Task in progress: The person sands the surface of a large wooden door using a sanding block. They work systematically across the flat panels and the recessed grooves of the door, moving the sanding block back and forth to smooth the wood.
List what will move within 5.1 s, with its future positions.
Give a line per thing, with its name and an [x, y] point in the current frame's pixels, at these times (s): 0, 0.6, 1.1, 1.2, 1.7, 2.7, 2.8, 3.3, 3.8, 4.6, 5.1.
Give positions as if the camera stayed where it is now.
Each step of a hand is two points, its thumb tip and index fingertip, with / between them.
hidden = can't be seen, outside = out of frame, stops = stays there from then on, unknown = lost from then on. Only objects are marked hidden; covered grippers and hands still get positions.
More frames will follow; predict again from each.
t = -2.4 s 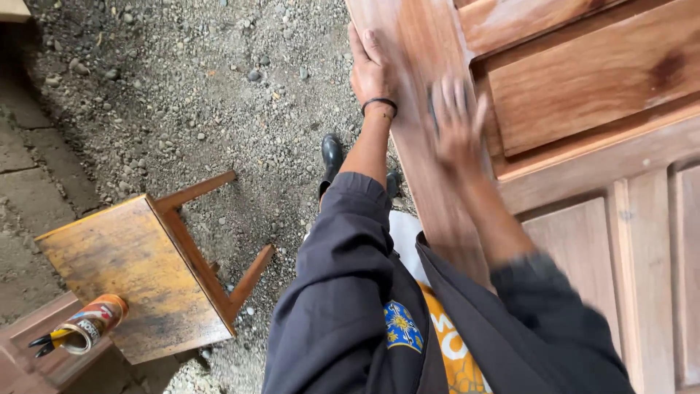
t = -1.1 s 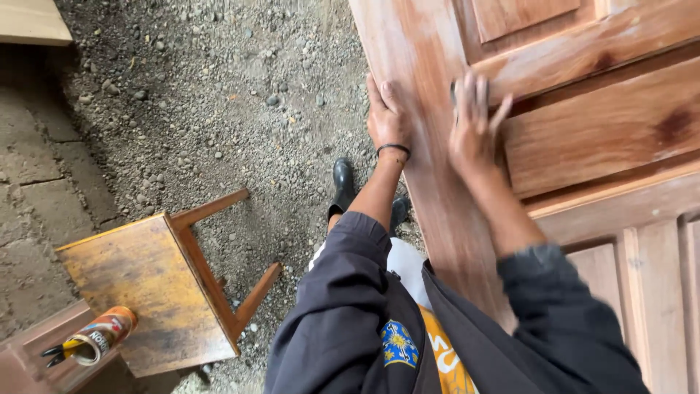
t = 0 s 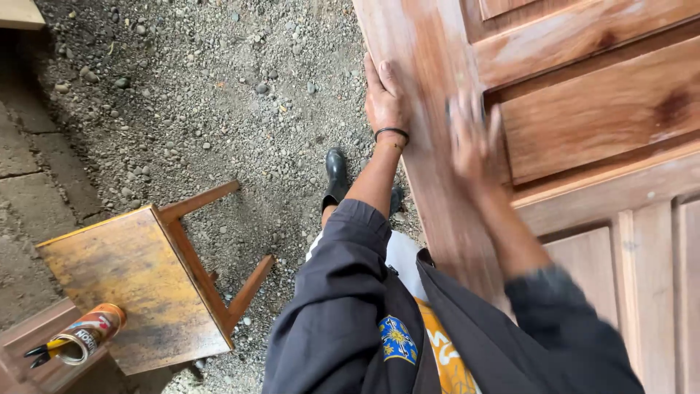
small dark sanding block: [457, 112] [445, 93] [425, 35] [436, 113] [412, 52] [388, 4] [386, 19] [348, 12] [364, 51] [452, 92] [482, 94]
left hand: [383, 66]/[366, 54] [383, 64]/[363, 52] [383, 65]/[364, 53] [383, 65]/[364, 52] [380, 67]/[361, 53] [289, 154]/[280, 142] [282, 160]/[274, 150] [264, 171]/[257, 160] [270, 167]/[261, 156] [367, 56]/[355, 26] [430, 38]/outside
right hand: [462, 125]/[453, 96] [447, 104]/[439, 79] [422, 63]/[420, 33] [432, 122]/[430, 96] [416, 69]/[407, 41] [388, 33]/[384, 12] [385, 49]/[381, 23] [362, 38]/[344, 11] [361, 71]/[355, 48] [452, 113]/[453, 90] [471, 114]/[483, 91]

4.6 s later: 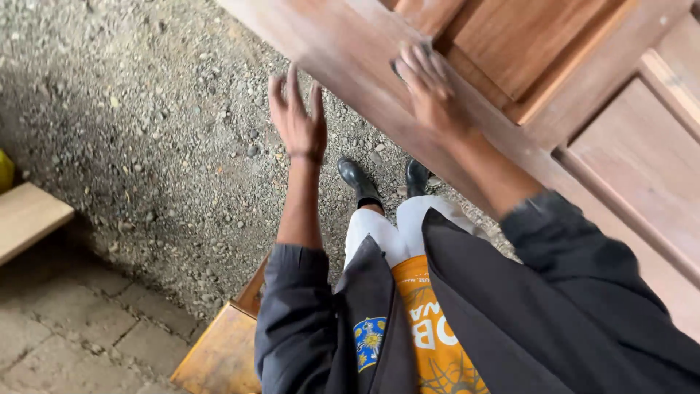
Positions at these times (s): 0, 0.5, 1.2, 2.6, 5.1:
small dark sanding block: [407, 65] [435, 47] [448, 74] [444, 38] [514, 111]
left hand: [316, 86]/[292, 68] [359, 31]/outside [362, 26]/outside outside outside
right hand: [419, 82]/[407, 63] [436, 70]/[434, 44] [433, 87]/[446, 60] [441, 31]/[472, 9] [505, 95]/[507, 76]

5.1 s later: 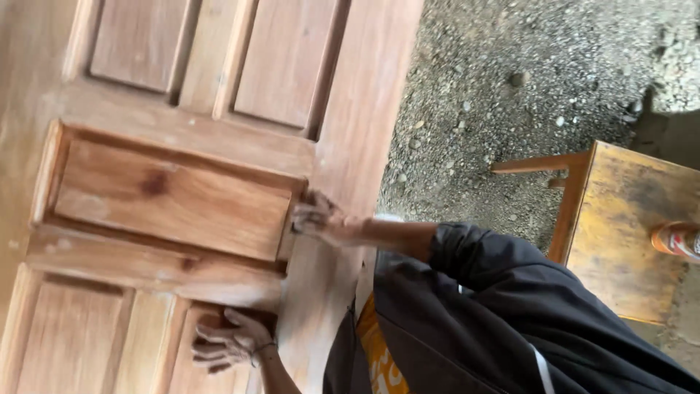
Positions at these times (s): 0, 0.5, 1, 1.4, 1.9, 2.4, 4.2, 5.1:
small dark sanding block: [305, 211] [307, 188] [309, 188] [311, 185] [259, 184] [132, 148] hidden [274, 182]
right hand: [300, 229]/[285, 232] [313, 195]/[297, 198] [311, 186]/[294, 189] [334, 198]/[298, 192] [268, 186]/[253, 189] [162, 145]/[126, 160] unknown

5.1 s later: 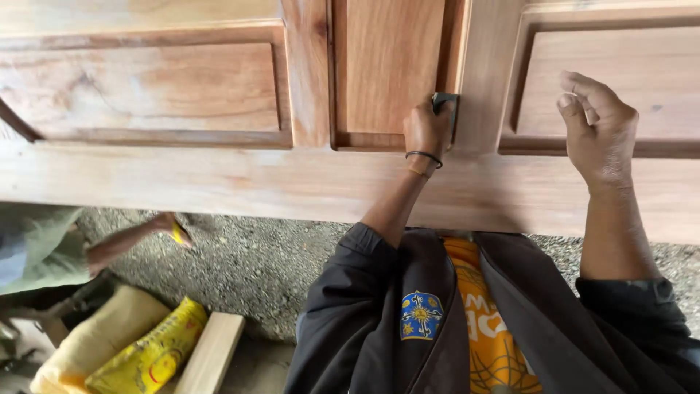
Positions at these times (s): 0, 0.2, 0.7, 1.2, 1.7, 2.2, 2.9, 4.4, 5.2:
small dark sanding block: [446, 109] [445, 105] [454, 48] outside outside hidden hidden [478, 16] [469, 90]
left hand: [447, 101]/[443, 102] [448, 105]/[443, 110] [452, 42]/[452, 53] outside outside outside outside [475, 20]/[479, 26] [462, 98]/[467, 83]
right hand: [563, 95]/[564, 78] [583, 77]/[581, 58] [586, 45]/[603, 19] [591, 29]/[611, 6] [588, 27]/[607, 9] [592, 33]/[612, 12] [595, 32]/[616, 9] [598, 23]/[614, 1] [595, 30]/[609, 9]

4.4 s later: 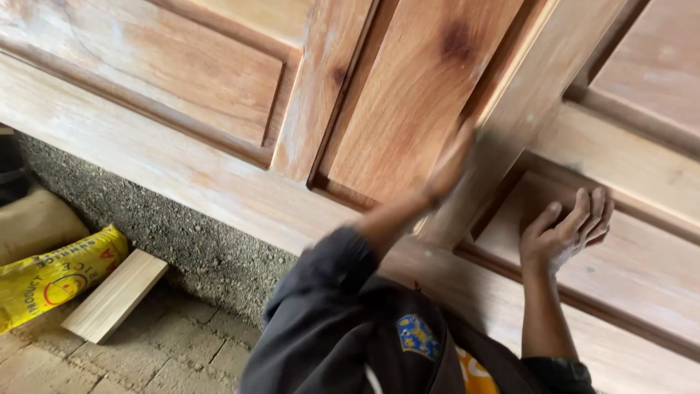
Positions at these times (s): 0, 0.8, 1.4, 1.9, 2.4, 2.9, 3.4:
small dark sanding block: [475, 137] [441, 196] [482, 115] [523, 33] [514, 49] [505, 64] [448, 174]
left hand: [470, 140]/[473, 144] [433, 199]/[442, 189] [543, 22]/[552, 4] [525, 39]/[515, 40] outside [495, 73]/[493, 78] [447, 180]/[442, 182]

